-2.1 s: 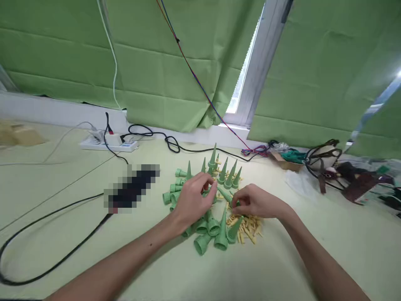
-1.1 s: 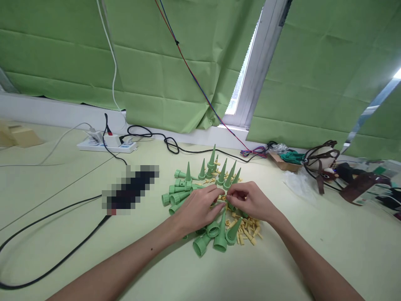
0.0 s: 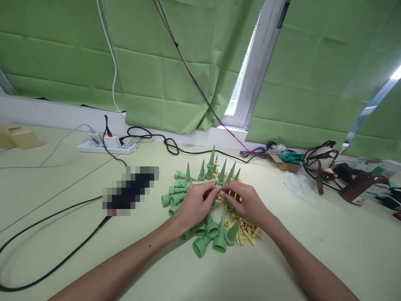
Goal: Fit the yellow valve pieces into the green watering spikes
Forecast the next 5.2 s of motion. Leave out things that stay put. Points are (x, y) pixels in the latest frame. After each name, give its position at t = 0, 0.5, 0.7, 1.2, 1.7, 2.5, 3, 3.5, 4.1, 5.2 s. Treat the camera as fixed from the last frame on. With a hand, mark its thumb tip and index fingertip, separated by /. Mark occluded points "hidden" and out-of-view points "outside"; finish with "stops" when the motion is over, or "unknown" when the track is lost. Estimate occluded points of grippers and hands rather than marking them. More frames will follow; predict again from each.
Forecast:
green watering spike: hidden (213, 195) (213, 194) (213, 194) (210, 183) (210, 181) (212, 185) (212, 188) stops
yellow valve piece: (220, 190) (223, 187) (223, 185) (227, 181) (228, 181) (220, 188) stops
left hand: (220, 188)/(220, 198) (215, 180)/(215, 188) (213, 181)/(216, 186) (217, 196)/(216, 197) (214, 184)/(212, 189) (216, 183)/(210, 190) (223, 189)/(221, 186) (222, 190)/(221, 189) (222, 193)/(224, 190) (221, 189)/(221, 189)
right hand: (223, 194)/(220, 194) (227, 189)/(224, 190) (227, 187)/(225, 188) (231, 183)/(227, 183) (231, 184)/(227, 184) (227, 188)/(223, 187) (228, 186)/(223, 187) (227, 187)/(222, 189) (226, 186)/(227, 194) (226, 189)/(222, 184)

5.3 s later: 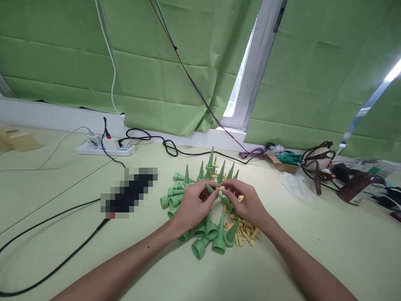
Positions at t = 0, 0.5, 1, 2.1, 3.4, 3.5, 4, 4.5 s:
right hand: (225, 190)/(220, 188) (225, 189)/(232, 201) (225, 188)/(224, 193) (225, 187)/(223, 191) (224, 192)/(221, 194) (224, 191)/(222, 196) (224, 190)/(234, 203) (225, 190)/(222, 194)

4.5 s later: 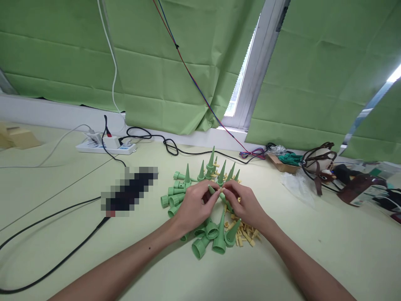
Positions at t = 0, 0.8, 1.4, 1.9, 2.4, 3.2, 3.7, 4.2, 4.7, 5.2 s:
yellow valve piece: (222, 189) (221, 192) (221, 190) (220, 192) (220, 192) (222, 189) (224, 190) (222, 199) stops
left hand: (220, 192)/(221, 191) (221, 196)/(223, 193) (220, 195)/(222, 192) (220, 196)/(221, 193) (221, 196)/(221, 194) (215, 194)/(225, 190) (218, 189)/(221, 187) (217, 183)/(221, 183) (218, 185)/(219, 191) (218, 184)/(219, 190)
right hand: (226, 190)/(222, 194) (226, 190)/(231, 201) (225, 191)/(223, 193) (225, 191)/(225, 196) (225, 191)/(226, 198) (226, 187)/(225, 193) (223, 193)/(221, 190) (221, 198)/(220, 202) (221, 201)/(224, 209) (219, 202)/(223, 209)

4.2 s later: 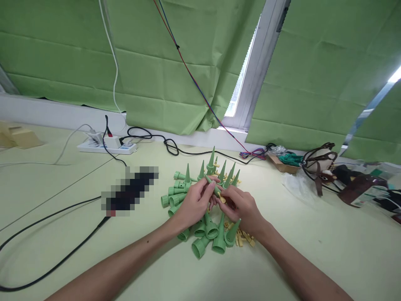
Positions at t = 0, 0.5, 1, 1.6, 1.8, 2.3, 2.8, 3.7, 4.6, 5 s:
green watering spike: (214, 186) (213, 187) (213, 187) (213, 188) (213, 187) (220, 192) (225, 186) (222, 186) (212, 181) (212, 181)
left hand: (217, 183)/(221, 183) (218, 185)/(219, 191) (219, 184)/(219, 191) (216, 183)/(210, 195) (217, 184)/(213, 195) (223, 192)/(225, 198) (216, 187)/(220, 188) (207, 187)/(210, 186) (202, 193)/(201, 193) (202, 193)/(202, 193)
right hand: (221, 199)/(220, 202) (221, 201)/(224, 209) (220, 202)/(223, 209) (217, 200)/(222, 203) (218, 197)/(223, 203) (220, 201)/(224, 206) (227, 188)/(229, 191) (224, 186)/(222, 186) (213, 176)/(214, 181) (214, 175)/(215, 181)

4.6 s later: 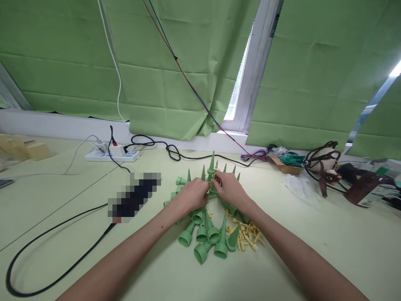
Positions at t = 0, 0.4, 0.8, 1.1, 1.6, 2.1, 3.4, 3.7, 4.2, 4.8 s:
green watering spike: hidden hidden hidden (218, 181) (212, 191) (212, 192) (211, 199) (212, 199) (212, 201) (212, 203)
left hand: (205, 197)/(204, 197) (205, 198)/(205, 198) (206, 194)/(207, 197) (216, 184)/(213, 188) (213, 186)/(209, 186) (216, 192)/(210, 196) (217, 186)/(209, 196) (217, 188)/(211, 196) (218, 189)/(211, 197) (219, 197)/(220, 201)
right hand: (215, 180)/(216, 185) (215, 179)/(217, 185) (220, 179)/(216, 173) (229, 180)/(227, 179) (219, 202)/(217, 204) (224, 198)/(223, 201) (235, 218)/(228, 213) (235, 215)/(229, 214) (229, 208)/(228, 209) (223, 201)/(223, 201)

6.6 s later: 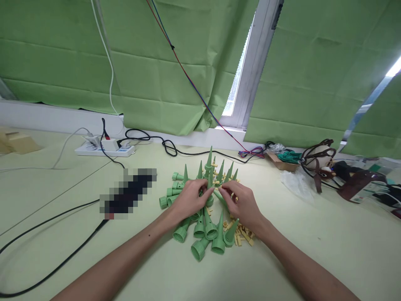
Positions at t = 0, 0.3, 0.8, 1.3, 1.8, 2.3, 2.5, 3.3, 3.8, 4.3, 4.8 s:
green watering spike: (209, 193) (210, 190) (210, 190) (211, 190) (212, 190) (212, 191) (212, 191) (213, 191) (214, 189) (218, 187) (220, 192)
left hand: (215, 187)/(205, 196) (214, 183)/(204, 192) (215, 184)/(204, 193) (215, 184)/(205, 193) (216, 185)/(206, 194) (218, 187)/(207, 196) (218, 188)/(207, 196) (218, 192)/(209, 200) (207, 180)/(215, 189) (215, 183)/(211, 201) (219, 185)/(210, 197)
right hand: (222, 189)/(220, 193) (222, 191)/(219, 194) (220, 192)/(218, 196) (221, 193)/(218, 196) (220, 193)/(218, 196) (221, 192)/(219, 198) (221, 191)/(220, 199) (221, 191)/(223, 200) (223, 187)/(224, 196) (228, 185)/(225, 191) (229, 184)/(226, 191)

